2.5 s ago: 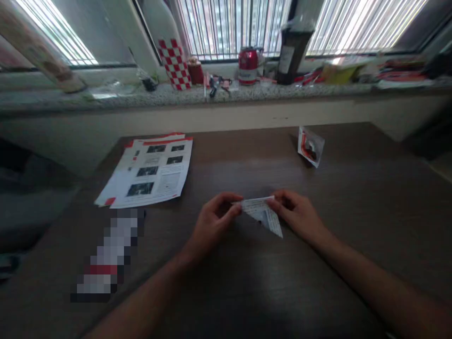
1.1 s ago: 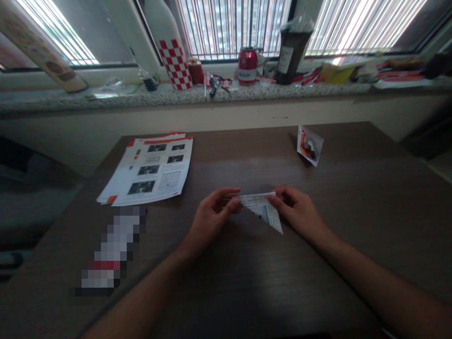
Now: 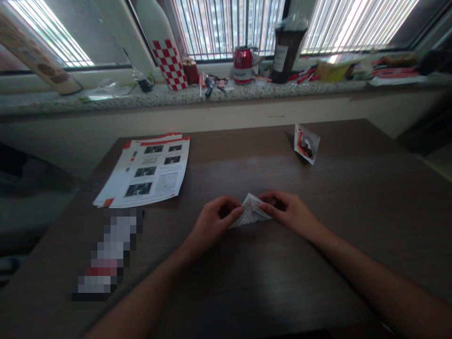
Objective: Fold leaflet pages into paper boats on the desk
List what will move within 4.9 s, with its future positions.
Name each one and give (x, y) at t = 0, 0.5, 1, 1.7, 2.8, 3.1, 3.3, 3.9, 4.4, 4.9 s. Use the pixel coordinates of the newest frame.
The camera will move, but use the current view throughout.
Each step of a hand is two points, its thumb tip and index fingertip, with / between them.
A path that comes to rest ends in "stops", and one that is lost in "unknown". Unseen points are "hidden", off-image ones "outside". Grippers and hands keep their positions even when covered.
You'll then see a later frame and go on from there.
left hand: (244, 209)/(242, 212) (244, 212)/(242, 214) (242, 207)/(244, 204) (239, 204)/(241, 200) (238, 203)/(241, 200) (238, 203)/(241, 200) (239, 205)/(242, 202) (238, 206)/(242, 202) (238, 203)/(241, 199) (242, 207)/(244, 204)
right hand: (260, 206)/(256, 203) (262, 203)/(261, 205) (259, 205)/(256, 202) (265, 195)/(261, 198) (262, 201)/(256, 203) (260, 203)/(261, 211) (261, 202)/(261, 212) (266, 195)/(260, 203) (262, 200)/(256, 206) (258, 205)/(260, 215)

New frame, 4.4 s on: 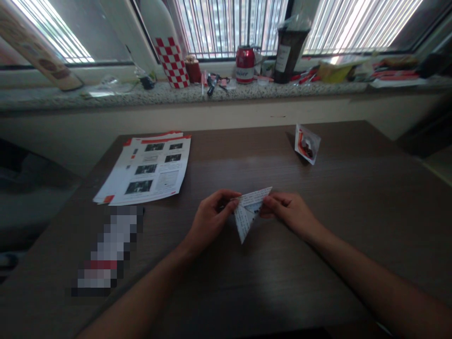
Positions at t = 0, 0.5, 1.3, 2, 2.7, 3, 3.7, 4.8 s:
folded printed leaflet page: (249, 210) (251, 214) (252, 217) (254, 224) (247, 223) (245, 221) (243, 214) (250, 198)
left hand: (239, 202)/(241, 198) (242, 206)/(244, 203) (244, 205)/(242, 208) (249, 212)/(249, 212) (249, 212)/(248, 214) (246, 208)/(245, 212) (242, 203)/(240, 206) (244, 225)/(253, 209)
right hand: (263, 199)/(256, 205) (259, 204)/(260, 214) (257, 208)/(255, 214) (256, 213)/(255, 219) (253, 217)/(254, 224) (256, 217)/(253, 223) (261, 215)/(260, 222) (263, 205)/(253, 191)

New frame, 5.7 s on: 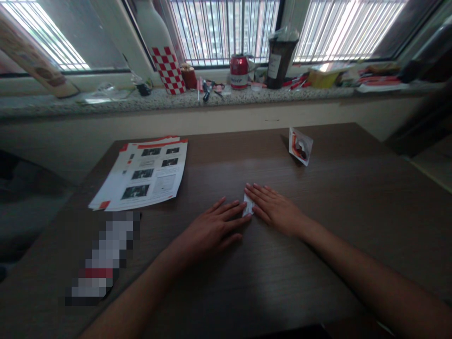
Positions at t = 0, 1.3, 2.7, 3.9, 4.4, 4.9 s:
folded printed leaflet page: (248, 204) (250, 201) (243, 201) (239, 200) (242, 204) (242, 205)
left hand: (240, 237)/(254, 218) (237, 231)/(247, 222) (239, 210)/(243, 206) (232, 207)/(238, 190) (234, 205)/(239, 196) (231, 205)/(237, 201)
right hand: (253, 210)/(244, 192) (257, 209)/(250, 187) (252, 209)/(243, 194) (252, 211)/(246, 203) (253, 204)/(252, 203) (256, 201)/(246, 195)

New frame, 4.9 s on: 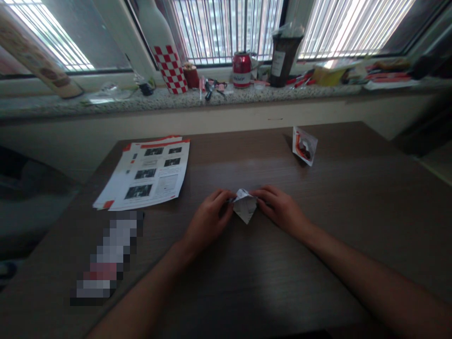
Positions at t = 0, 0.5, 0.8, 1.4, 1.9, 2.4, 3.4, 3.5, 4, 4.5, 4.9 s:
folded printed leaflet page: (244, 205) (245, 206) (245, 206) (245, 208) (246, 209) (246, 209) (248, 211) (248, 212) (246, 217) (249, 223) (249, 225)
left hand: (233, 206)/(239, 202) (230, 209)/(243, 201) (229, 211)/(243, 203) (244, 218)/(246, 208) (246, 221)/(246, 202) (248, 225)/(247, 203) (249, 223)/(249, 204) (244, 211)/(245, 202) (242, 205)/(242, 208) (248, 211)/(246, 214) (248, 213)/(248, 216)
right hand: (258, 201)/(248, 195) (261, 207)/(249, 202) (260, 210)/(249, 206) (256, 214)/(250, 211) (256, 217)/(249, 210) (256, 218)/(248, 208) (255, 212)/(253, 202) (254, 213)/(254, 202) (251, 220)/(252, 205) (253, 212)/(250, 212) (253, 215)/(252, 216)

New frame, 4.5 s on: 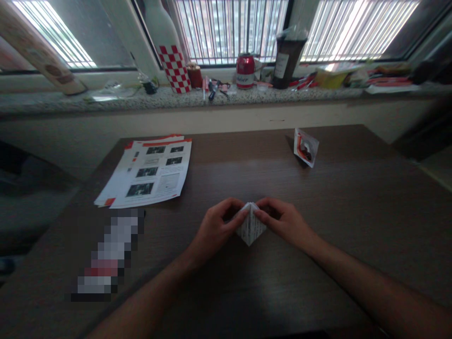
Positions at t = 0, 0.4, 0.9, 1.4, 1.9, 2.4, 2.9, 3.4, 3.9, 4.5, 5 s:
folded printed leaflet page: (250, 223) (250, 225) (252, 210) (248, 208) (251, 203) (247, 204) (248, 210) (248, 217) (250, 224) (249, 233) (248, 234)
left hand: (249, 211)/(247, 214) (250, 213)/(249, 216) (252, 217)/(248, 209) (243, 209)/(241, 203) (245, 208)/(244, 208) (238, 200)/(236, 205) (238, 204)/(239, 208) (241, 206)/(239, 213) (246, 211)/(246, 214) (247, 212)/(246, 218) (246, 213)/(246, 218)
right hand: (254, 212)/(251, 212) (254, 215)/(253, 215) (260, 203)/(262, 205) (261, 201)/(257, 205) (264, 196)/(263, 203) (260, 204)/(257, 208) (258, 206)/(256, 216) (256, 211)/(256, 219) (255, 215)/(258, 226) stops

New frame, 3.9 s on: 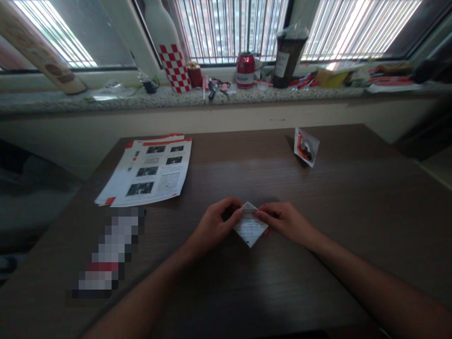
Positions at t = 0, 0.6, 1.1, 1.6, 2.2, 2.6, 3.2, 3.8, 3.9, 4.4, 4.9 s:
folded printed leaflet page: (250, 223) (249, 232) (248, 233) (249, 231) (250, 221) (251, 227) (249, 222) (242, 216) (244, 216) (248, 220) (249, 228)
left hand: (246, 211)/(246, 214) (247, 212)/(246, 217) (246, 213)/(246, 217) (250, 216)/(249, 218) (244, 209)/(241, 212) (249, 211)/(246, 215) (244, 207)/(243, 209) (239, 201)/(236, 207) (239, 202)/(236, 207) (244, 208)/(241, 210) (248, 211)/(245, 218)

